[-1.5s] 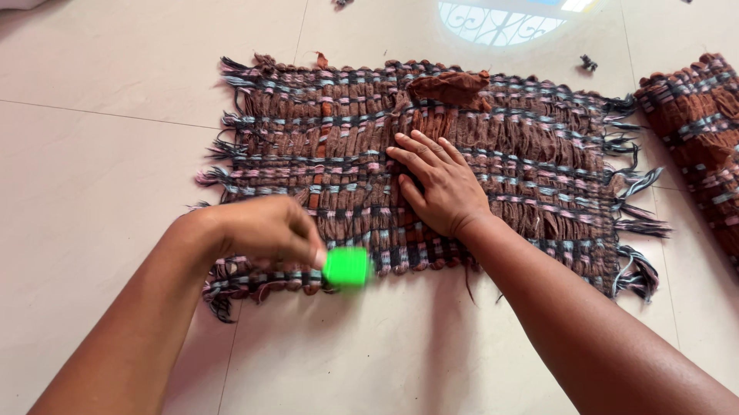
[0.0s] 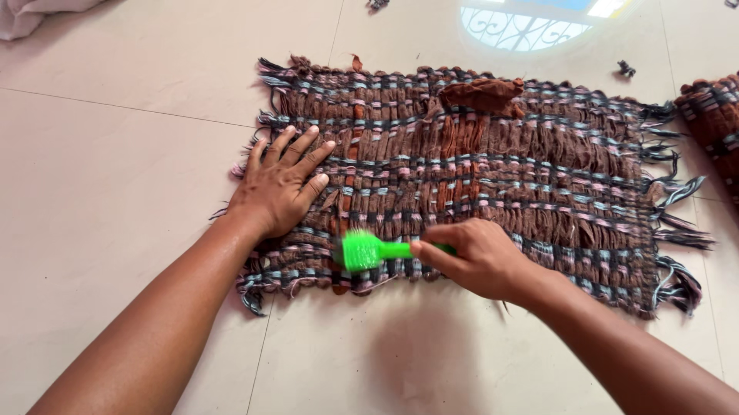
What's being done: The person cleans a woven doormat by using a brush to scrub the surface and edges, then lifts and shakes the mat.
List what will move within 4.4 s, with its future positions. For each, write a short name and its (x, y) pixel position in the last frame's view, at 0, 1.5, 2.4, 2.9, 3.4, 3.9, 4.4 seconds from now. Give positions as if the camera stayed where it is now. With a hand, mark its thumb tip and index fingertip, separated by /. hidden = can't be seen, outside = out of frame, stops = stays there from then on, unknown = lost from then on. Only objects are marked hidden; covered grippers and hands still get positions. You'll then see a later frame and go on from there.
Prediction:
green scrub brush: (390, 250) (376, 268) (357, 249) (343, 243) (349, 233) (336, 243) (308, 290)
brown woven fringed doormat: (450, 184) (448, 185) (448, 185) (449, 182) (451, 183) (463, 179) (468, 178)
left hand: (325, 178)/(331, 142) (322, 178)/(328, 140) (321, 178)/(326, 140) (321, 177)/(326, 140) (324, 177)/(327, 139) (329, 161)/(335, 140) (326, 160)/(341, 137)
right hand: (416, 245)/(432, 262) (404, 262)/(391, 258) (386, 265)/(371, 249) (370, 259)/(355, 242) (379, 250)/(362, 232) (363, 256)/(351, 243) (345, 284)/(331, 275)

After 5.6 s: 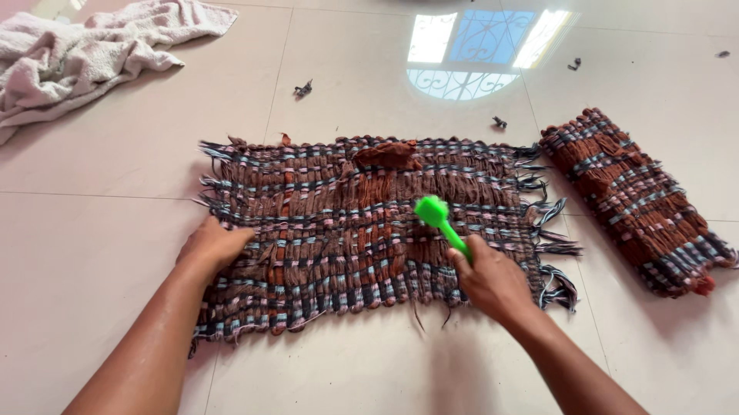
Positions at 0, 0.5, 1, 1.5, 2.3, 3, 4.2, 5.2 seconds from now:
green scrub brush: (445, 226) (444, 214) (489, 177) (540, 156) (575, 135) (574, 145) (544, 181) (473, 218)
brown woven fringed doormat: (369, 228) (375, 222) (431, 226) (452, 229) (427, 230) (442, 230) (406, 235) (368, 239)
left hand: (250, 236)/(223, 225) (262, 227)/(249, 211) (457, 235)/(439, 202) (448, 228)/(440, 225) (328, 189)/(311, 193) (309, 211)/(307, 217) (280, 203)/(265, 211) (267, 221)/(238, 197)
right hand: (453, 253)/(467, 263) (455, 237)/(473, 250) (482, 196)/(477, 209) (511, 202)/(529, 201) (534, 184)/(564, 189) (547, 191)/(569, 197) (548, 219)/(552, 220) (485, 246)/(500, 247)

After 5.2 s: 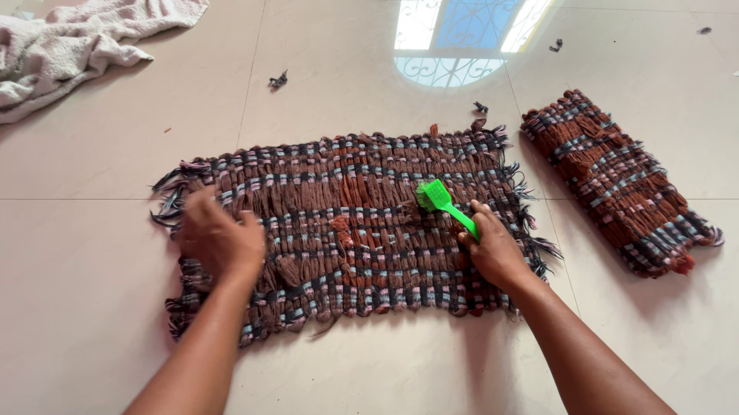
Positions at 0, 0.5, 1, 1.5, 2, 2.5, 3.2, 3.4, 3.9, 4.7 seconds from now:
green scrub brush: (448, 206) (442, 215) (460, 190) (466, 160) (507, 158) (497, 161) (499, 163) (539, 157) (490, 164) (513, 149)
brown woven fringed doormat: (346, 231) (336, 242) (324, 249) stops
left hand: (243, 216)/(212, 193) (340, 227)/(311, 206) (415, 217)/(392, 180) (417, 226)/(393, 183) stops
right hand: (460, 233)/(474, 233) (455, 251)/(472, 239) (465, 219)/(469, 223) (481, 179)/(470, 189) (523, 172)/(519, 181) (514, 176)/(505, 184) (520, 182)/(516, 189) (543, 172)/(537, 183) (514, 179)/(513, 185) (531, 172)/(520, 180)

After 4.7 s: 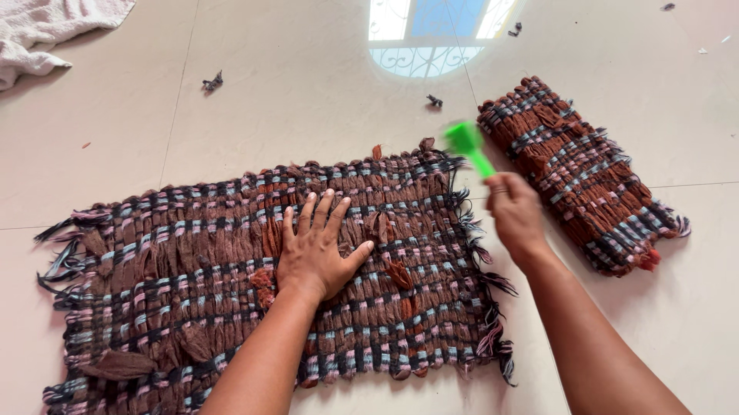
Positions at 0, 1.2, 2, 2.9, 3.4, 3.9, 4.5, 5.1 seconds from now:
green scrub brush: (475, 153) (467, 165) (486, 154) (448, 152) (480, 155) (463, 169) (452, 175) (413, 175)
right hand: (494, 179)/(484, 186) (497, 178)/(497, 178) (512, 171)/(511, 171) (482, 166)/(481, 166) (502, 173)/(503, 176) (497, 181)/(499, 179) (486, 188)/(485, 187) (453, 188)/(447, 186)

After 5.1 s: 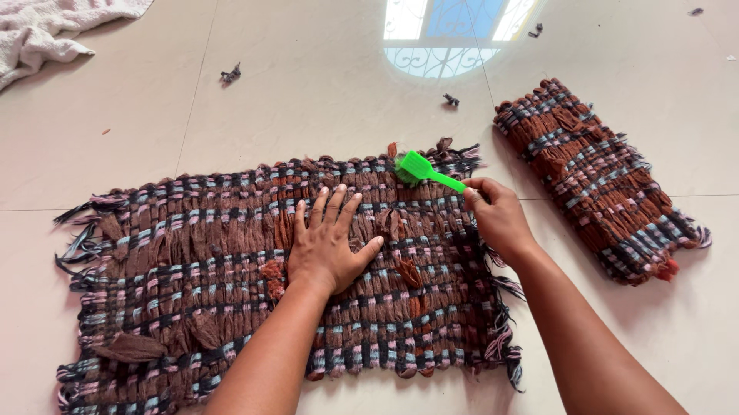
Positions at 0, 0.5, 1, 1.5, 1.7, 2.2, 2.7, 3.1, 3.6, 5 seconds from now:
green scrub brush: (431, 174) (494, 142) (460, 162) (461, 132) (426, 152) (479, 150) (477, 168) (424, 155) (475, 154) (478, 156)
right hand: (471, 189)/(465, 187) (524, 163)/(522, 162) (501, 178)/(494, 171) (493, 163)/(488, 157) (464, 172)/(455, 164) (521, 167)/(513, 164) (513, 176)/(511, 177) (460, 177)/(453, 171) (512, 172)/(509, 173) (518, 169)/(514, 168)

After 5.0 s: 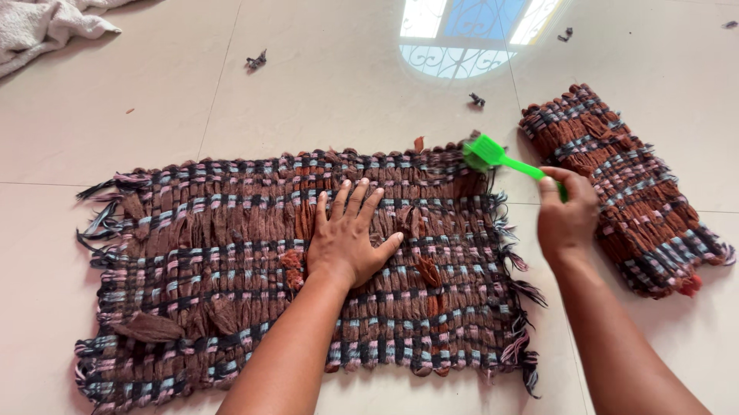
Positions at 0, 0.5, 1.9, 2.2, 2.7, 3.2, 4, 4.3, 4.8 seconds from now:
green scrub brush: (503, 160) (418, 160) (444, 151) (430, 168) (421, 159) (445, 160) (426, 178) (500, 160) (419, 177)
right hand: (544, 176)/(540, 174) (455, 180)/(448, 166) (482, 170)/(476, 158) (471, 187)/(460, 177) (458, 189)/(449, 174) (485, 185)/(481, 173) (465, 193)/(461, 184) (533, 181)/(534, 175) (458, 191)/(451, 184)

